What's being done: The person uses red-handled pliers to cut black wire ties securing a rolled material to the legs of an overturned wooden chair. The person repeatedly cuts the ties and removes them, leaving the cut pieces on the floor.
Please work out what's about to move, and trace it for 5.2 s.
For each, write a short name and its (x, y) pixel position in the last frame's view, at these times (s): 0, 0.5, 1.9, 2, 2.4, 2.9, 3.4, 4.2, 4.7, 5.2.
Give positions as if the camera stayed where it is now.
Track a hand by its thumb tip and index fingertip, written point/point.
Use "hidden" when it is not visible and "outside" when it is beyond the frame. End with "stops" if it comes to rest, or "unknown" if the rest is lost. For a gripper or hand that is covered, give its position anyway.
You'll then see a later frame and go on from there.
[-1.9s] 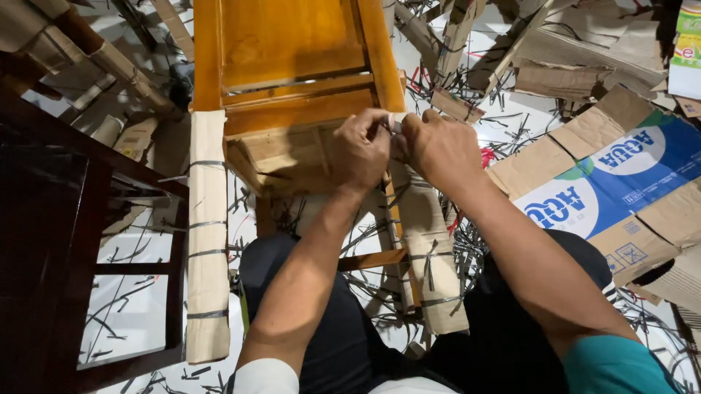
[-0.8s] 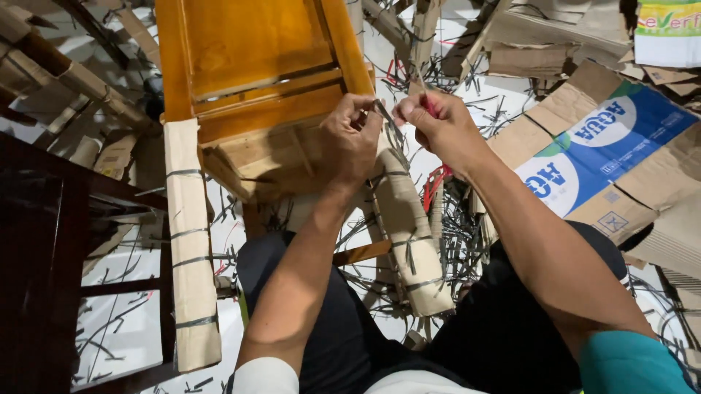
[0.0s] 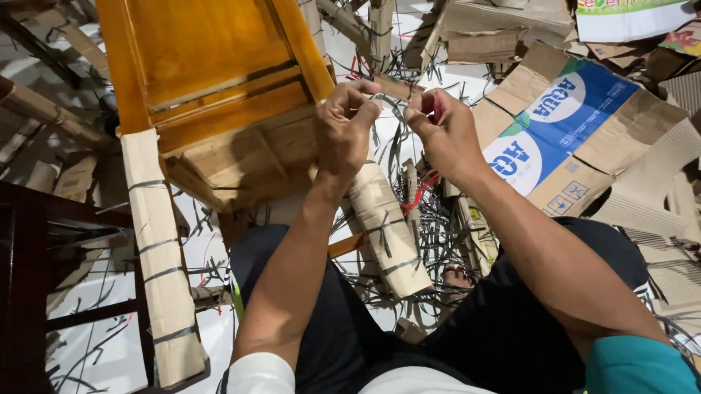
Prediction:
red-handled cutter with red cord: (434, 109) (460, 101) (432, 112) (417, 113) (438, 97) (411, 125) (385, 137) (393, 127) (436, 101) (482, 80)
long black plastic tie strip: (390, 100) (404, 99) (399, 119) (386, 120) (384, 113) (381, 137) (373, 155) (371, 144) (388, 118) (413, 100)
left hand: (378, 99)/(378, 111) (381, 94)/(379, 106) (389, 117)/(388, 124) (382, 116)/(379, 125) (382, 143)/(357, 155) (307, 124)/(314, 136) (328, 167)/(330, 172) (315, 135)/(323, 141) (323, 118)/(338, 133) (325, 151)/(329, 150)
right hand: (406, 112)/(408, 114) (435, 106)/(435, 106) (409, 108)/(392, 95) (392, 122)/(389, 129) (416, 100)/(418, 109) (396, 139)/(394, 143) (374, 149)/(375, 157) (384, 145)/(387, 152) (420, 107)/(416, 113) (460, 70)/(455, 80)

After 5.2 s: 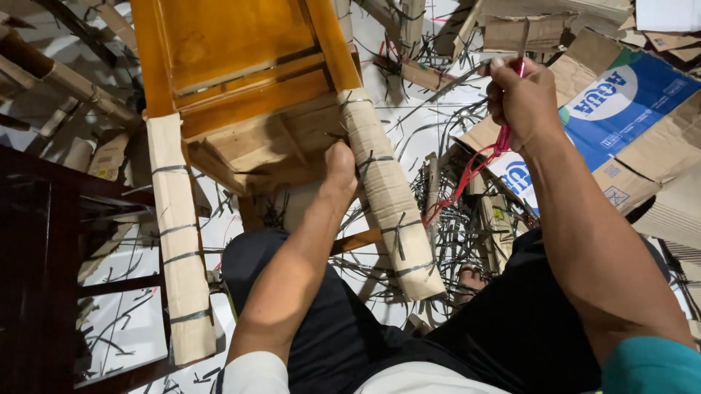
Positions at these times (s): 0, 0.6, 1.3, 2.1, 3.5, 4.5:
red-handled cutter with red cord: (518, 74) (517, 81) (487, 92) (452, 88) (412, 111) (406, 111)
long black plastic tie strip: (440, 92) (445, 92) (436, 93) (411, 88) (388, 111) (386, 108)
left hand: (345, 141)/(349, 140) (343, 144)/(346, 144) (347, 110)/(348, 108) (387, 114)/(379, 108) (381, 110)/(378, 113) (380, 109)/(377, 114)
right hand: (495, 62)/(487, 73) (499, 82)/(492, 83) (473, 86)/(480, 78) (438, 84)/(443, 72) (391, 124)/(388, 112) (392, 119)/(394, 119)

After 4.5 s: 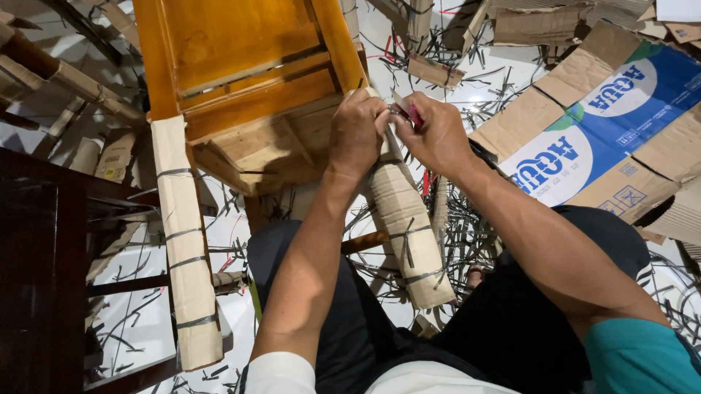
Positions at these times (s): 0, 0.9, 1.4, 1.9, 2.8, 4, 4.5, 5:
red-handled cutter with red cord: (415, 114) (424, 108) (454, 86) (502, 90) (427, 109) (425, 114) (426, 115) (506, 70)
long black plastic tie strip: (394, 111) (399, 108) (411, 104) (435, 87) (395, 112) (400, 126) (403, 128) (427, 117)
right hand: (400, 122)/(403, 122) (401, 109)/(400, 112) (435, 84)/(426, 84) (517, 55)/(510, 46) (405, 113)/(387, 100) (403, 132)/(399, 123) (401, 123)/(403, 126) (488, 72)/(481, 71)

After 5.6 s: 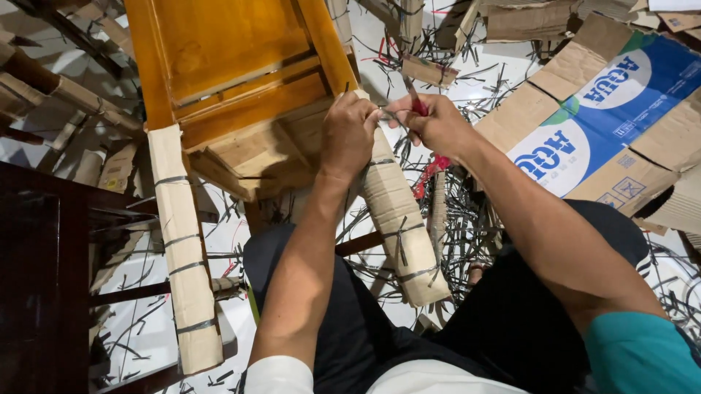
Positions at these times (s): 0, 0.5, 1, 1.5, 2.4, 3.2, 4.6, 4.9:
red-handled cutter with red cord: (418, 106) (436, 95) (501, 73) (412, 107) (422, 101) (412, 101) (400, 87) (411, 86)
long black plastic tie strip: (389, 116) (397, 107) (423, 106) (382, 113) (386, 114) (378, 105) (371, 108) (369, 99)
left hand: (384, 113)/(376, 117) (382, 111)/(376, 118) (383, 112)/(376, 116) (378, 111)/(375, 113) (368, 125)/(369, 123) (375, 81)/(374, 81) (387, 112)/(380, 125) (367, 107)/(371, 127)
right hand: (403, 122)/(391, 113) (411, 102)/(413, 110) (483, 78)/(486, 49) (395, 122)/(392, 119) (396, 106)/(399, 107) (385, 112)/(381, 101) (377, 92)/(369, 87) (383, 90)/(390, 96)

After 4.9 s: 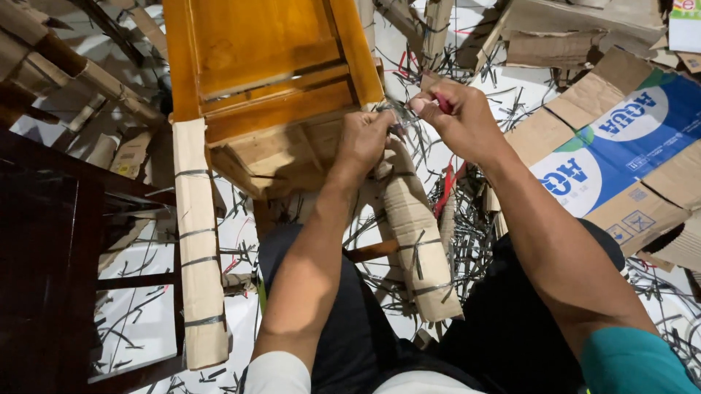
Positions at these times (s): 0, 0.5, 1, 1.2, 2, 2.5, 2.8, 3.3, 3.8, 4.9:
red-handled cutter with red cord: (442, 103) (432, 112) (472, 81) (482, 80) (429, 113) (422, 114) (420, 115) (407, 120) (412, 116) (421, 112)
long black plastic tie strip: (399, 112) (393, 125) (413, 118) (418, 113) (397, 113) (387, 119) (385, 111) (384, 110) (379, 109) (378, 112)
left hand: (395, 119)/(396, 139) (392, 115)/(395, 141) (400, 122)/(401, 144) (393, 112)/(397, 135) (392, 114)/(388, 127) (396, 124)/(390, 119) (386, 125)/(389, 117) (395, 129)/(392, 119) (388, 122)/(384, 115) (379, 118)/(374, 109)
right hand: (414, 104)/(420, 110) (398, 124)/(405, 117) (452, 86)/(447, 89) (462, 92)/(463, 69) (405, 129)/(407, 130) (395, 135)/(397, 125) (396, 139)/(391, 123) (398, 131)/(400, 125) (395, 133)/(386, 118) (391, 124)/(396, 121)

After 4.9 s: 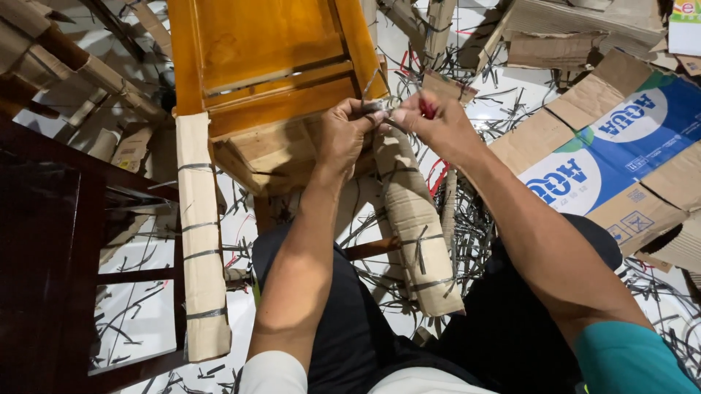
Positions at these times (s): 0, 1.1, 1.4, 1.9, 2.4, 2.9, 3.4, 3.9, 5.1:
red-handled cutter with red cord: (425, 108) (425, 112) (428, 103) (425, 107) (427, 109) (466, 82) (433, 115) (434, 110) (476, 80)
long black plastic tie strip: (382, 108) (390, 115) (397, 116) (399, 121) (396, 123) (407, 115) (395, 125) (394, 118) (414, 115)
left hand: (383, 114)/(378, 105) (402, 124)/(384, 103) (404, 128)/(388, 107) (405, 131)/(388, 107) (402, 136)/(391, 111) (401, 131)/(387, 115) (395, 119)/(379, 106) stops
right hand: (395, 120)/(401, 117) (400, 129)/(397, 117) (411, 105)/(415, 114) (410, 114)/(421, 121) (393, 118)/(388, 98) (441, 92)/(431, 76) (405, 131)/(395, 120) (411, 122)/(406, 117) (452, 84)/(459, 64)

